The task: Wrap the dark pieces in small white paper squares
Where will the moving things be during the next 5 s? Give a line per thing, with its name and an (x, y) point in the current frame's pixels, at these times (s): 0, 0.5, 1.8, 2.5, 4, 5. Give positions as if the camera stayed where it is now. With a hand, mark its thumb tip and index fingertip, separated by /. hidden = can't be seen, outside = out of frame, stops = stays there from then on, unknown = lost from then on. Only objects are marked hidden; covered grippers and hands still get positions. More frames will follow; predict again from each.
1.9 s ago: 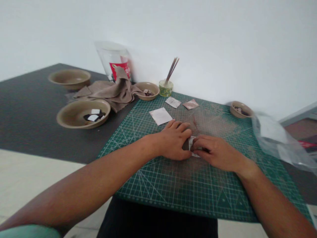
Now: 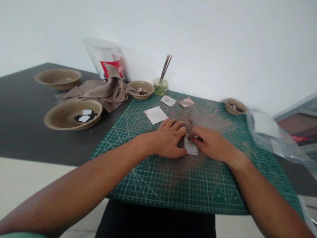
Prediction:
small dark brown piece: (189, 138) (197, 145) (191, 136) (195, 137) (192, 150) (196, 147)
right hand: (195, 141)/(193, 142) (197, 148)/(195, 149) (195, 141)/(193, 142) (195, 142)/(194, 143) (194, 148)/(193, 150) (195, 147)/(195, 149)

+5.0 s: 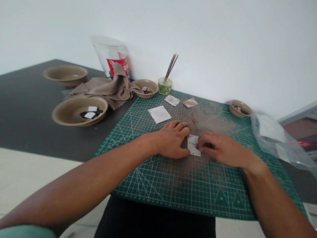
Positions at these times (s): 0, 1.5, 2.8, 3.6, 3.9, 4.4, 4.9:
small dark brown piece: (198, 147) (192, 147) (197, 142) (189, 145) (191, 151) (191, 139) (198, 141)

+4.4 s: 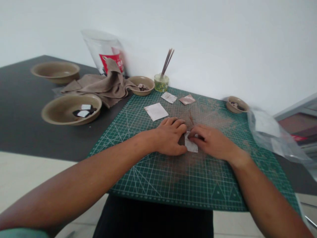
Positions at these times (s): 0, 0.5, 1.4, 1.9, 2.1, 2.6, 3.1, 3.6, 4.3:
small dark brown piece: (189, 137) (196, 139) (191, 147) (192, 134) (193, 149) (188, 137) (196, 140) (191, 145) (191, 141)
right hand: (194, 140)/(193, 141) (198, 144)/(197, 144) (195, 146)/(194, 149) (196, 139)/(194, 140) (195, 148)/(194, 150) (194, 140)/(191, 142) (196, 143)/(195, 144) (195, 147)/(193, 149) (193, 144)/(193, 145)

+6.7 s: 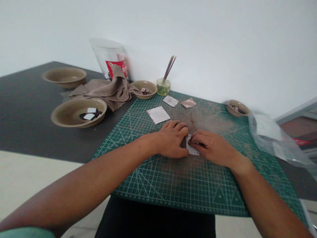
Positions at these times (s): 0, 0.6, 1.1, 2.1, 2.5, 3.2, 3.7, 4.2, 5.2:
small dark brown piece: (190, 142) (189, 141) (195, 137) (195, 147) (191, 147) (194, 148) (190, 142) (197, 143) (190, 145)
right hand: (194, 146)/(191, 148) (194, 144)/(192, 145) (197, 141)/(197, 143) (197, 148)/(197, 150) (195, 148)/(194, 150) (196, 149)/(195, 152) (195, 145)/(194, 147) (198, 146)/(198, 149) (195, 148)/(194, 150)

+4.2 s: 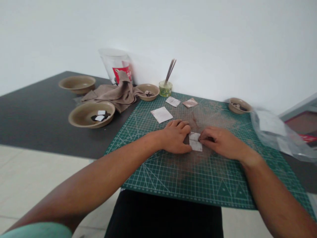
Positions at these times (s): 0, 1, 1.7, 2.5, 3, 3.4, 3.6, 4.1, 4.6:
small dark brown piece: (200, 139) (193, 141) (196, 146) (196, 144) (193, 141) (191, 141) (198, 139) (196, 147) (191, 138)

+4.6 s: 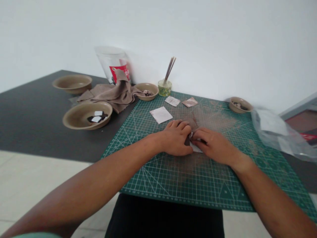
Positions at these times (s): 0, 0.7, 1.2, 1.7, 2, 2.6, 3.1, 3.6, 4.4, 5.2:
small dark brown piece: (191, 139) (195, 148) (195, 136) (199, 138) (193, 137) (200, 146) (202, 135) (205, 124) (204, 126) (171, 180)
left hand: (194, 150)/(190, 135) (192, 151)/(190, 135) (192, 150)/(189, 136) (192, 150)/(189, 135) (192, 150)/(189, 135) (193, 150)/(189, 136) (196, 150)/(191, 135) (205, 130)/(202, 125) (203, 131)/(203, 128) (192, 121)/(195, 117)
right hand: (197, 141)/(196, 144) (199, 148)/(198, 151) (199, 138)/(199, 141) (201, 141)/(202, 144) (197, 139)/(197, 142) (203, 148)/(203, 151) (204, 137)/(205, 138) (209, 125)/(210, 126) (208, 127)/(207, 127) (181, 185)/(174, 186)

